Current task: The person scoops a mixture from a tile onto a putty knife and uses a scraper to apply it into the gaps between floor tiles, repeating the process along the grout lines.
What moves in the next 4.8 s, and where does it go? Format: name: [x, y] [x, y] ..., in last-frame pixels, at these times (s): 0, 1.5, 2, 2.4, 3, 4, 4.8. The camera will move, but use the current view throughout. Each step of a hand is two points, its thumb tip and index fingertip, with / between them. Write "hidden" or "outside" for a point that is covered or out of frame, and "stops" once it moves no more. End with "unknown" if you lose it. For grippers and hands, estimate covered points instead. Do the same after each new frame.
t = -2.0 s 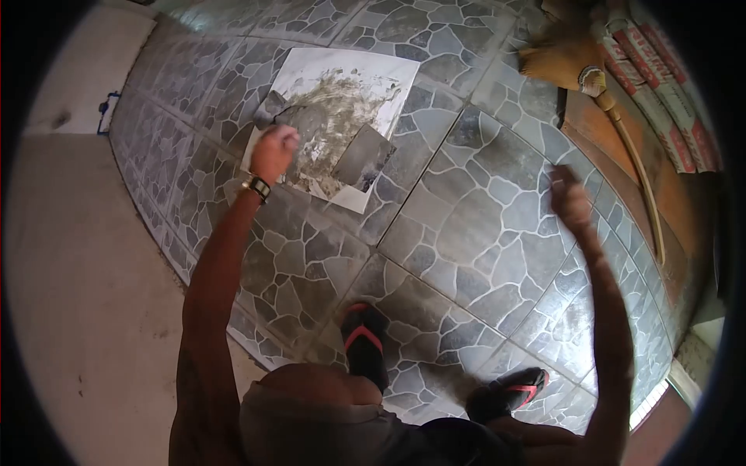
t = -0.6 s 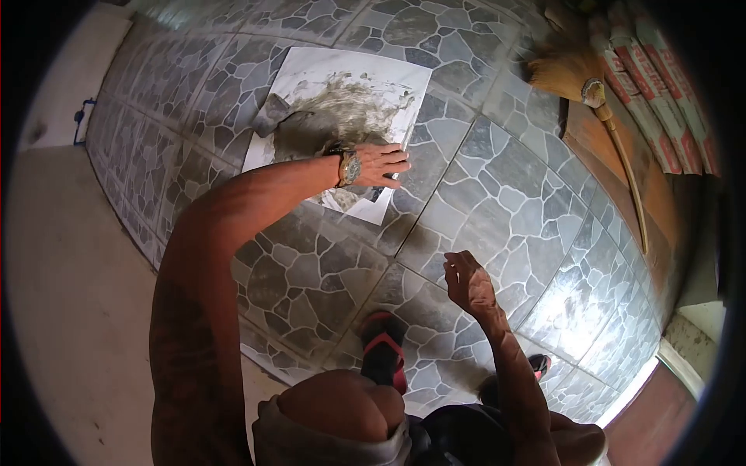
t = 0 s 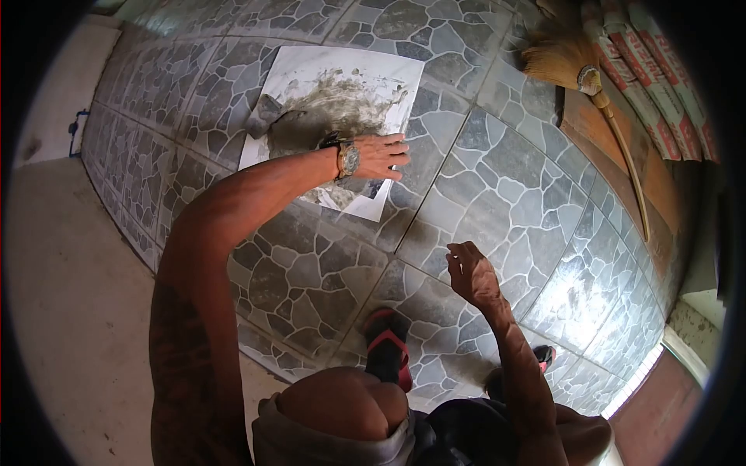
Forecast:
wide metal putty knife: [360, 182] [313, 141] [268, 99] [270, 91] [303, 108] [358, 165] [283, 164]
small ribbed gray scraper: [263, 115] [263, 115] [281, 114] [300, 113] [338, 113] [405, 220] [442, 219]
left hand: [386, 171]/[392, 172] [284, 148]/[286, 140] [261, 124]/[254, 117] [251, 95]/[250, 102] [292, 132]/[308, 134] [321, 183]/[332, 165] [273, 172]/[267, 157]
right hand: [452, 258]/[452, 248] [366, 162]/[365, 146] [431, 246]/[432, 234] [441, 242]/[443, 229] [326, 175]/[342, 156] [435, 189]/[408, 189] [466, 208]/[452, 214]

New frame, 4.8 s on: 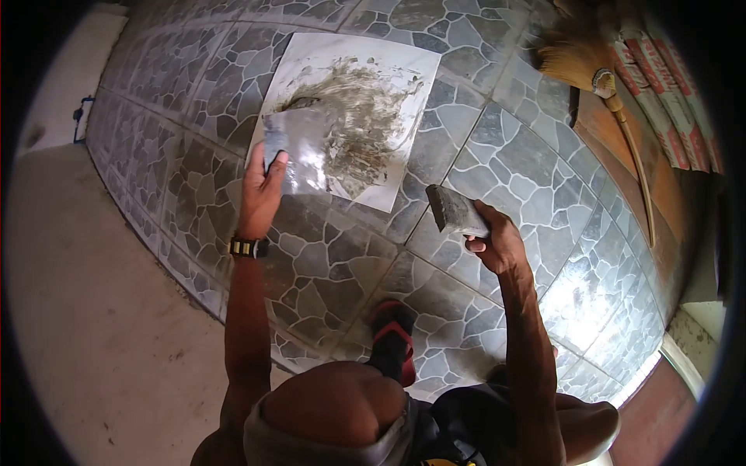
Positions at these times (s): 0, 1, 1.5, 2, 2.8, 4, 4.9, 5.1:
wide metal putty knife: [296, 150] [297, 124] [307, 134] [324, 193] [316, 136] [377, 157] [359, 159] [378, 165]
small ribbed gray scraper: [456, 213] [435, 234] [434, 236] [438, 235] [447, 233] [423, 146] [430, 125] [428, 119]
left hand: [285, 158]/[279, 143] [291, 165]/[300, 142] [298, 162]/[300, 144] [315, 198]/[317, 198] [318, 151]/[317, 147] [347, 168]/[372, 144] [340, 173]/[339, 161] [347, 164]/[356, 147]
right hand: [480, 203]/[466, 208] [462, 220]/[445, 221] [461, 222]/[445, 223] [464, 220]/[448, 221] [475, 222]/[458, 221] [448, 151]/[431, 135] [465, 143]/[452, 122] [450, 164]/[448, 117]

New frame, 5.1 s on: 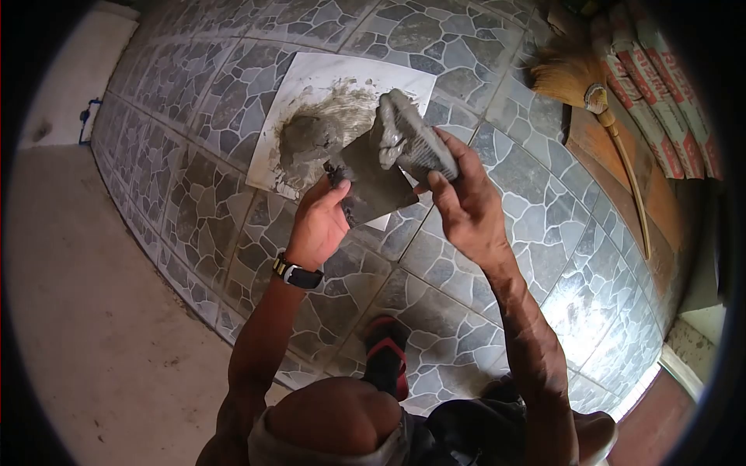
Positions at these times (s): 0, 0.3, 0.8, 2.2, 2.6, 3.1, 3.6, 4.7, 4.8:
wide metal putty knife: [371, 183] [370, 181] [400, 176] [413, 183] [409, 184] [417, 187] [413, 187] [370, 228] [373, 224]
small ribbed gray scraper: [415, 140] [407, 171] [467, 183] [490, 222] [497, 216] [482, 189] [509, 209] [486, 143] [477, 143]
left hand: [342, 182]/[351, 165] [349, 173]/[362, 154] [367, 174]/[376, 154] [393, 166]/[404, 149] [388, 167]/[401, 154] [400, 166]/[417, 152] [395, 171]/[405, 159] [351, 218]/[363, 200] [354, 215]/[367, 198]
right hand: [436, 182]/[434, 137] [453, 214]/[430, 166] [498, 218]/[483, 191] [501, 244]/[500, 221] [535, 224]/[501, 208] [509, 226]/[495, 189] [536, 207]/[518, 201] [504, 164]/[483, 140] [498, 165]/[476, 143]

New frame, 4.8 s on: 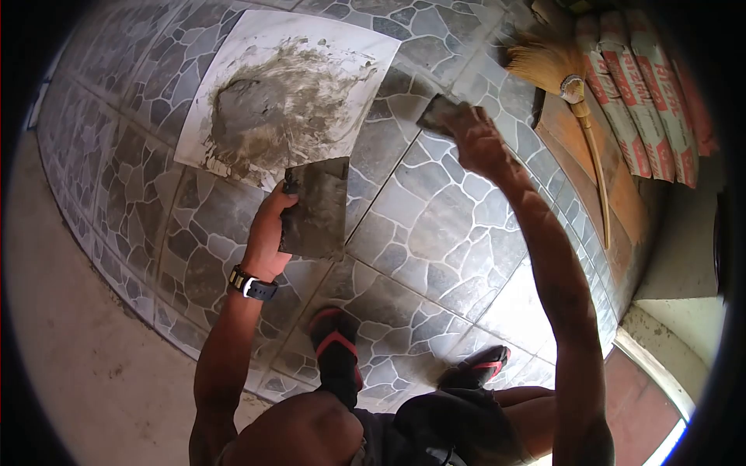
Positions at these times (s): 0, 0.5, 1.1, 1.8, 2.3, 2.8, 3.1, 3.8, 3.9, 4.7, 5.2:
wide metal putty knife: [316, 207] [335, 194] [329, 191] [327, 186] [344, 191] [309, 180] [311, 190] [318, 186] [319, 184] [323, 182] [327, 191]
small ribbed gray scraper: [442, 116] [433, 139] [417, 163] [419, 179] [392, 194] [400, 178] [399, 185] [376, 212] [378, 217] [352, 248] [387, 189]
left hand: [293, 197]/[309, 175] [311, 181]/[324, 166] [305, 179]/[314, 171] [311, 189]/[310, 174] [326, 194]/[327, 172] [291, 191]/[290, 168] [291, 199]/[291, 180] [302, 203]/[300, 176] [297, 202]/[297, 176] [300, 174]/[304, 169] [303, 202]/[307, 177]
right hand: [464, 143]/[441, 116] [454, 168]/[431, 142] [436, 199]/[420, 170] [438, 208]/[420, 181] [420, 216]/[394, 195] [423, 205]/[407, 178] [412, 210]/[407, 185] [390, 238]/[381, 215] [391, 246]/[382, 220] [365, 276]/[359, 252] [422, 221]/[394, 188]

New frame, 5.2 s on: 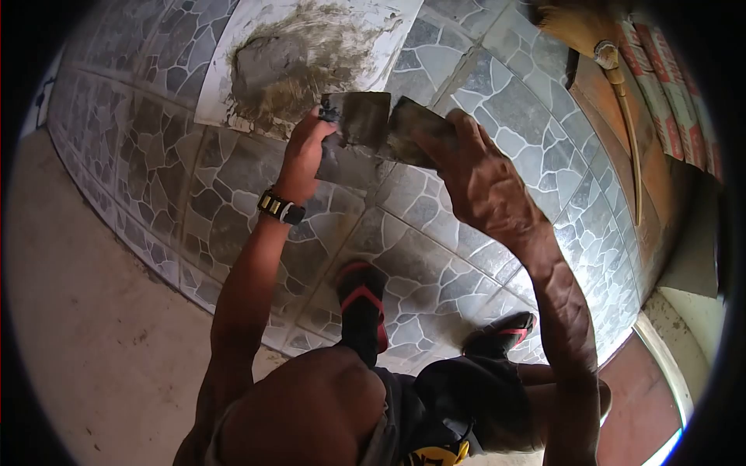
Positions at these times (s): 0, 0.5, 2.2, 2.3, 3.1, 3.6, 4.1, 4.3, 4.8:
wide metal putty knife: [354, 139] [330, 122] [339, 139] [340, 137] [355, 135] [355, 140] [352, 147] [351, 148] [386, 150]
small ribbed gray scraper: [418, 134] [418, 148] [478, 87] [493, 80] [499, 53] [510, 75] [498, 60] [523, 87] [561, 117]
left hand: [330, 150]/[333, 124] [310, 142]/[309, 110] [319, 145]/[315, 128] [316, 139]/[314, 124] [332, 124]/[340, 110] [330, 130]/[339, 114] [330, 136]/[333, 117] [327, 138]/[328, 121] [361, 127]/[367, 113]
right hand: [456, 169]/[425, 132] [451, 172]/[430, 151] [521, 91]/[512, 76] [516, 86]/[506, 83] [505, 71]/[507, 61] [510, 101]/[511, 90] [505, 87]/[509, 77] [522, 112]/[525, 95] [547, 136]/[551, 124]

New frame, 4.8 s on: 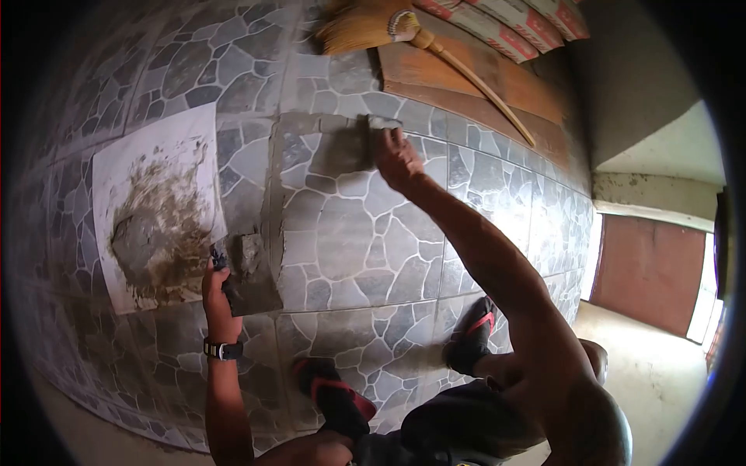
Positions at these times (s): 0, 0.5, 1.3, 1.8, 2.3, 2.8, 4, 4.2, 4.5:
wide metal putty knife: [249, 273] [250, 269] [312, 283] [365, 294] [352, 277] [359, 265] [368, 271] [358, 273] [367, 268]
small ribbed gray scraper: [384, 126] [381, 131] [400, 130] [461, 150] [414, 134] [436, 147] [376, 129] [434, 122] [452, 147]
left hand: [219, 270]/[220, 251] [218, 266]/[222, 250] [260, 397]/[224, 366] [340, 296]/[340, 279] [344, 283]/[322, 265] [342, 264]/[331, 248] [354, 278]/[340, 261] [348, 289]/[339, 268] [348, 270]/[336, 250]
right hand: [381, 154]/[379, 139] [400, 147]/[392, 140] [406, 140]/[402, 137] [469, 160]/[465, 151] [417, 156]/[415, 146] [441, 171]/[438, 154] [384, 129]/[377, 125] [444, 127]/[441, 120] [455, 164]/[452, 150]

